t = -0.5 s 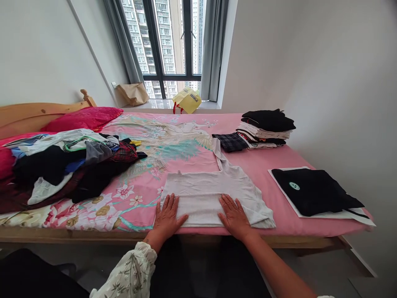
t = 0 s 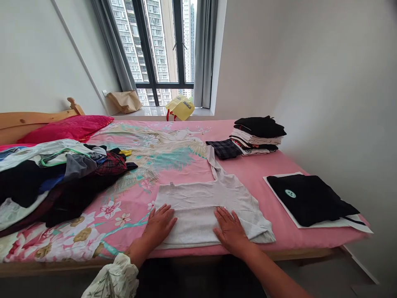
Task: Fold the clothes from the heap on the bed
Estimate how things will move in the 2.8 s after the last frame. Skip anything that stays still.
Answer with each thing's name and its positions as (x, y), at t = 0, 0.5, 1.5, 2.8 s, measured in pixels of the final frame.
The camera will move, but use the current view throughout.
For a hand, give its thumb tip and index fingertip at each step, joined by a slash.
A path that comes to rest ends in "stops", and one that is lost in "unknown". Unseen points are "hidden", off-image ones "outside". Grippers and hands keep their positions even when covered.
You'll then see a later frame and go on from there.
light grey long-sleeved shirt: (206, 212) (205, 210) (199, 207) (212, 222)
left hand: (175, 221)/(174, 211) (178, 191)/(174, 183) (176, 193)/(172, 184) (211, 255)/(212, 244)
right hand: (216, 227)/(214, 212) (230, 187)/(231, 180) (208, 158)/(211, 157) (226, 271)/(223, 258)

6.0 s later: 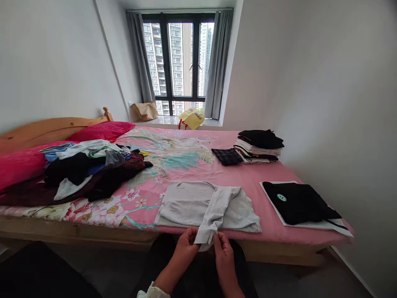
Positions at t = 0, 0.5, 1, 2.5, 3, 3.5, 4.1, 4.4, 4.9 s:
light grey long-sleeved shirt: (208, 209) (211, 206) (212, 205) (200, 201) (206, 198) (206, 202) (204, 202) stops
left hand: (205, 242)/(202, 236) (201, 235)/(194, 248) (203, 240)/(199, 251) unknown
right hand: (214, 235)/(211, 239) (215, 237)/(211, 240) (212, 241)/(210, 244) (225, 198)/(227, 185) (223, 192)/(226, 184) (223, 196)/(221, 186) (223, 188)/(228, 182) (205, 196)/(203, 189) (213, 201)/(212, 191)

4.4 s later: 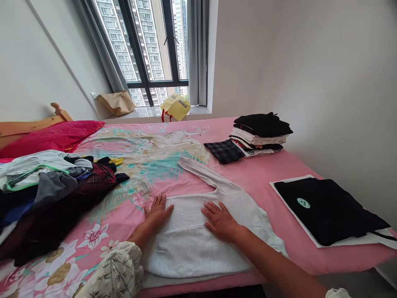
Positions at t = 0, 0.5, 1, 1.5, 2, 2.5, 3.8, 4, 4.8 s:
light grey long-sleeved shirt: (200, 232) (201, 233) (209, 219) (206, 222) (207, 218) (208, 217) (208, 227) (208, 216) (201, 230)
left hand: (172, 206)/(166, 197) (166, 249)/(166, 229) unknown
right hand: (205, 223)/(201, 209) (217, 227)/(213, 210) (217, 225)/(214, 207) stops

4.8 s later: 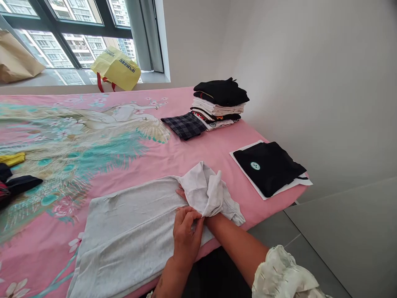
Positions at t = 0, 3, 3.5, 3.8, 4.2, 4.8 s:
light grey long-sleeved shirt: (155, 228) (155, 261) (163, 248) (166, 243) (165, 251) (164, 247)
left hand: (199, 216)/(202, 217) outside/(260, 296) unknown

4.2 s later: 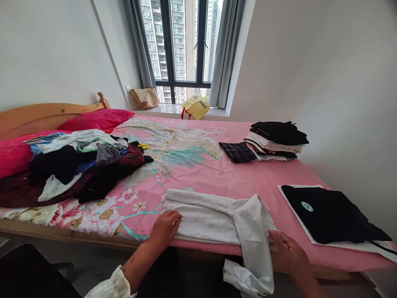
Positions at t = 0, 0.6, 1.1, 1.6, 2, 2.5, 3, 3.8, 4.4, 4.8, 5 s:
light grey long-sleeved shirt: (217, 219) (216, 217) (210, 218) (209, 217) (207, 217) (210, 217) (209, 216) (208, 216) (217, 216) (211, 217) (209, 217)
left hand: (179, 219)/(182, 219) (172, 196)/(174, 198) (170, 207)/(176, 205) (169, 210)/(166, 196) (159, 206)/(160, 202) (171, 194)/(166, 201) (171, 190)/(171, 196) (176, 202)/(181, 194) (217, 213)/(215, 203) (166, 199)/(167, 197) (168, 198)/(166, 194)
right hand: (272, 234)/(268, 234) (274, 223)/(267, 223) (252, 218)/(249, 216) (236, 206)/(238, 197) (230, 222)/(225, 209) (237, 213)/(230, 206) (238, 209)/(230, 201) (230, 204)/(229, 203) (225, 210)/(223, 204) (220, 211)/(220, 201) (218, 213)/(219, 202)

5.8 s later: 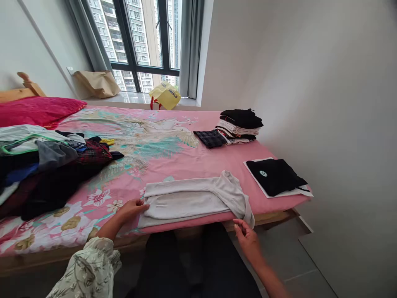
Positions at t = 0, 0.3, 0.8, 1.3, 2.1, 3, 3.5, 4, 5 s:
light grey long-sleeved shirt: (195, 199) (195, 200) (195, 200) (209, 194) (197, 193) (195, 198) (194, 197) (196, 199) (198, 199)
left hand: (150, 205)/(144, 208) (147, 206)/(143, 207) (221, 247)/(215, 228) (212, 194)/(205, 191) (170, 214)/(169, 211) (170, 255)/(177, 258) unknown
right hand: (236, 224)/(233, 221) (243, 217)/(251, 213) (253, 210)/(250, 212) (240, 207)/(234, 202) (221, 186)/(223, 175) (223, 186)/(221, 179) (234, 179)/(229, 178) (236, 182)/(231, 180) (236, 184)/(232, 181)

